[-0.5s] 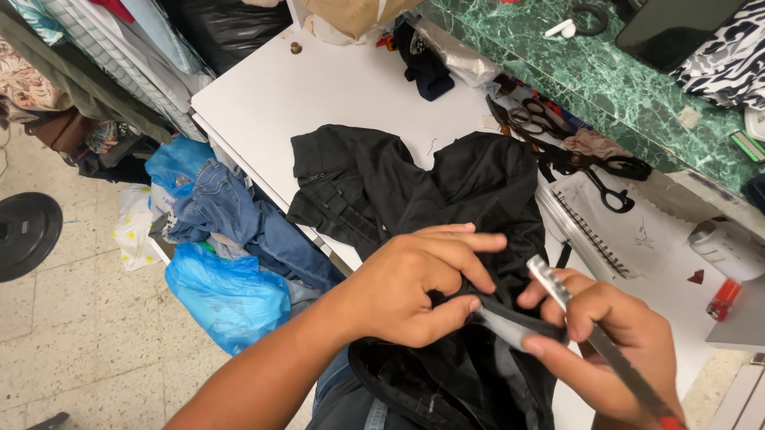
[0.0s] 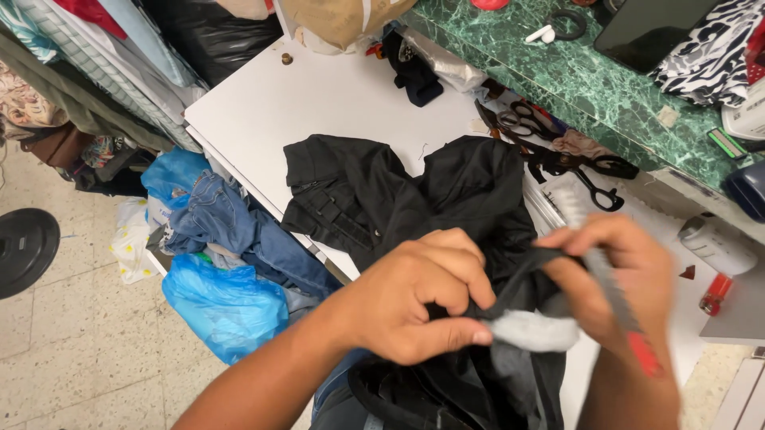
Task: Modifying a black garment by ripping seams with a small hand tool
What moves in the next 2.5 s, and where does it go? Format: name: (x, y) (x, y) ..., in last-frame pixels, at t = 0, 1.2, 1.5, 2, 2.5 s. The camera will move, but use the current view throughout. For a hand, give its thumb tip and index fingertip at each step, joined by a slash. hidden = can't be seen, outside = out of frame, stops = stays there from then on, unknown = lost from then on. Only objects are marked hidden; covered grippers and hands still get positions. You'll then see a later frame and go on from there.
black garment: (445, 220) (423, 225) stops
slim metal blade tool with red end: (607, 284) (528, 367) (518, 356) (540, 373) (528, 360)
left hand: (491, 337)/(440, 323) (480, 326)/(456, 326) (478, 331)/(457, 330) (477, 334)/(448, 331) (479, 339)/(444, 337)
right hand: (540, 258)/(564, 256) (516, 351)/(544, 361) (506, 357)/(529, 358) (532, 365)/(557, 380) (513, 345)/(536, 354)

